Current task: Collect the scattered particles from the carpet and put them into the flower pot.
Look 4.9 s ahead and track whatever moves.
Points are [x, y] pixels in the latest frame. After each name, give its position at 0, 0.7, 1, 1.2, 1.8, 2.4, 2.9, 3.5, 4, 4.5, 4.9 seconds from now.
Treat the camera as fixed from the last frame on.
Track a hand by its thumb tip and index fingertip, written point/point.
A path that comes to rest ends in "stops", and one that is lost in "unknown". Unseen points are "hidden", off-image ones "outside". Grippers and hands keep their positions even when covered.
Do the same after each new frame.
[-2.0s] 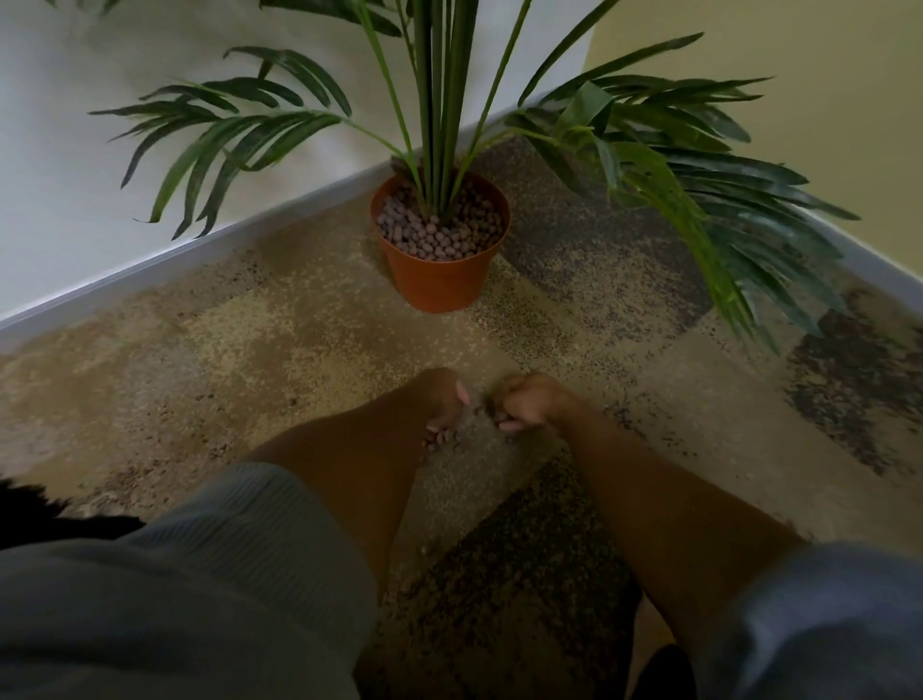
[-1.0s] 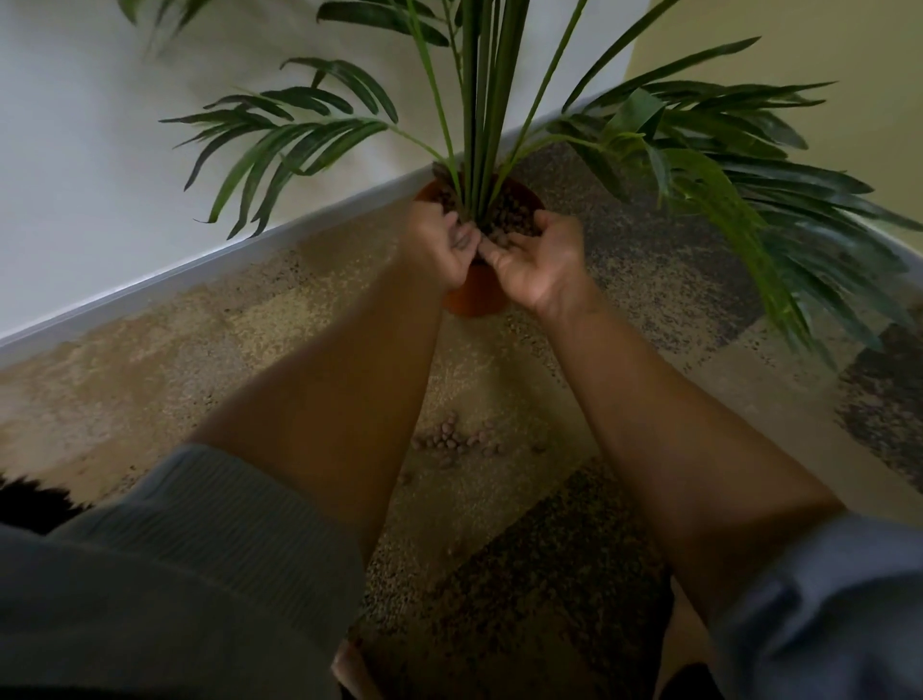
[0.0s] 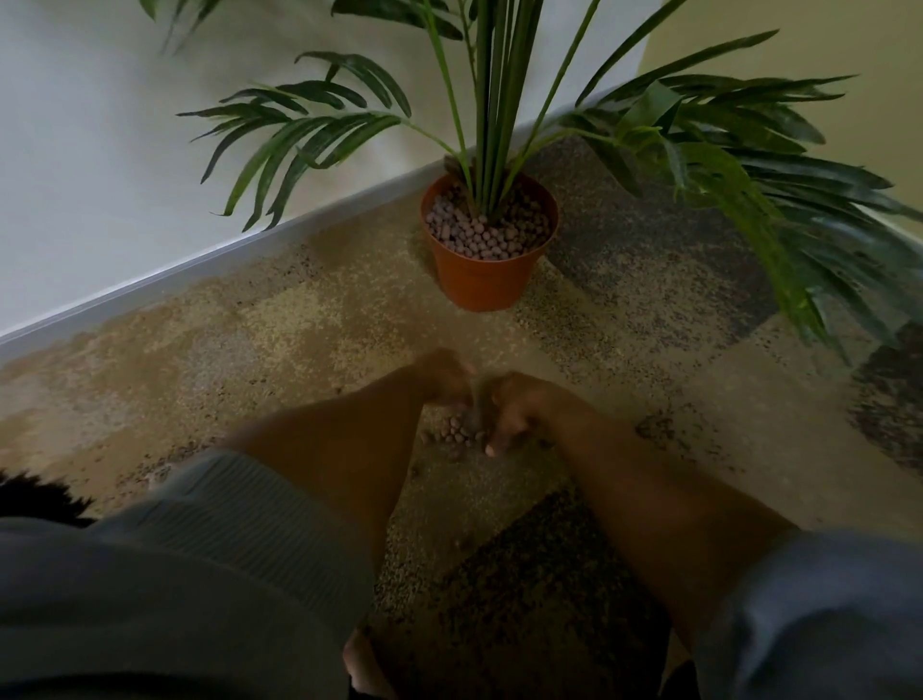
handful of brown clay pebbles: [457, 432] [475, 421] [474, 411] [476, 410] [498, 365] [492, 247] [493, 231] hidden hidden hidden hidden
left hand: [473, 404]/[473, 383] [460, 444]/[459, 429] [462, 418]/[462, 411] [461, 414]/[467, 416] [460, 354]/[459, 352] [434, 234]/[447, 215] [444, 192]/[480, 191] [450, 319]/[458, 318] [455, 409]/[435, 404] [425, 441]/[421, 418] [424, 437]/[420, 440]
right hand: [492, 452]/[496, 412] [473, 439]/[468, 417] [473, 415]/[470, 412] [482, 408]/[479, 398] [494, 347]/[495, 348] [531, 228]/[502, 230] [534, 223]/[503, 214] [486, 329]/[480, 325] [452, 452]/[451, 395] [448, 437]/[449, 423] [458, 416]/[459, 410]

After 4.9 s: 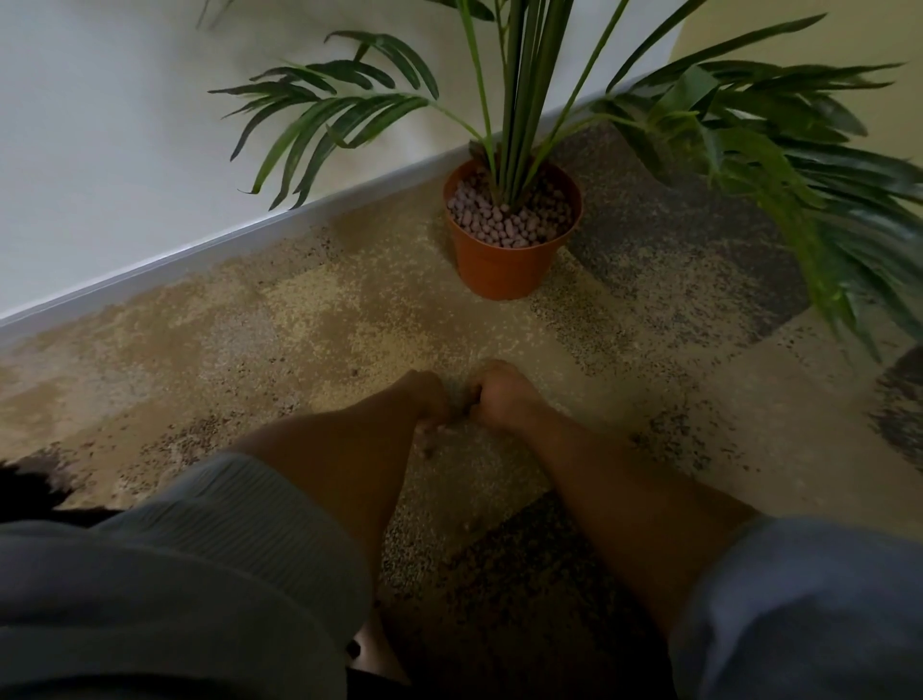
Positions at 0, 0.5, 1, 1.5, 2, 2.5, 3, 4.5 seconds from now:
handful of brown clay pebbles: [467, 400] [508, 391] [513, 374] [523, 241] [541, 200] hidden hidden hidden
left hand: [437, 421]/[433, 424] [443, 417]/[439, 419] [449, 365]/[461, 362] [472, 215]/[492, 206] [489, 182]/[511, 178] [485, 198]/[514, 205] [488, 302]/[496, 308] [454, 440]/[462, 433]
right hand: [472, 401]/[473, 396] [501, 390]/[502, 382] [505, 365]/[504, 357] [561, 230]/[533, 225] [573, 197]/[543, 183] [561, 216]/[545, 204] [516, 334]/[506, 335] [459, 534]/[458, 523]

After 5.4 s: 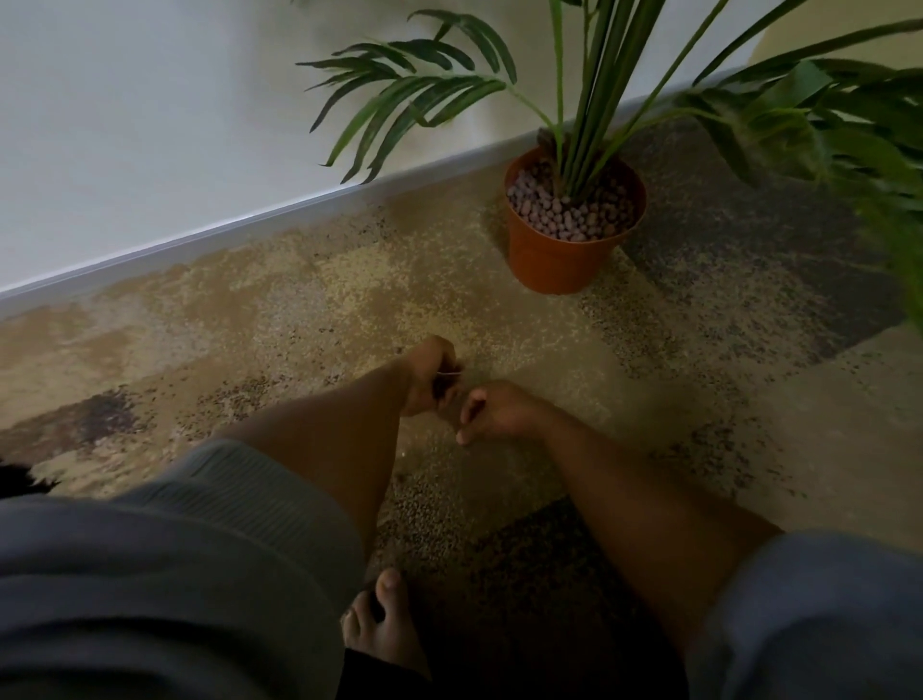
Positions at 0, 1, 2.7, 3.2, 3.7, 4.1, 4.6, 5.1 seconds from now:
few brown clay pebbles: [456, 394] [433, 398] hidden hidden hidden hidden hidden hidden
left hand: [451, 371]/[457, 371] [401, 474]/[403, 461] unknown
right hand: [461, 441]/[464, 427] [422, 395]/[415, 397] unknown

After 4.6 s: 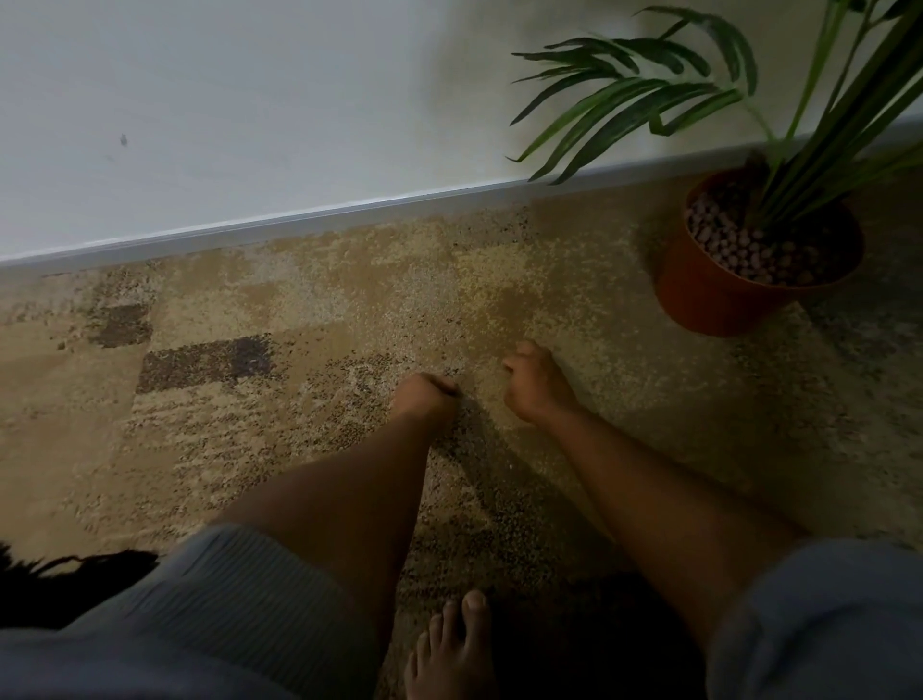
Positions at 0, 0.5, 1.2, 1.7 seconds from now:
left hand: [453, 399]/[457, 392] [467, 363]/[472, 382] [555, 305]/[568, 309] [675, 223]/[682, 223]
right hand: [513, 381]/[511, 367] [522, 374]/[509, 371] [589, 337]/[578, 328] [741, 248]/[732, 239]

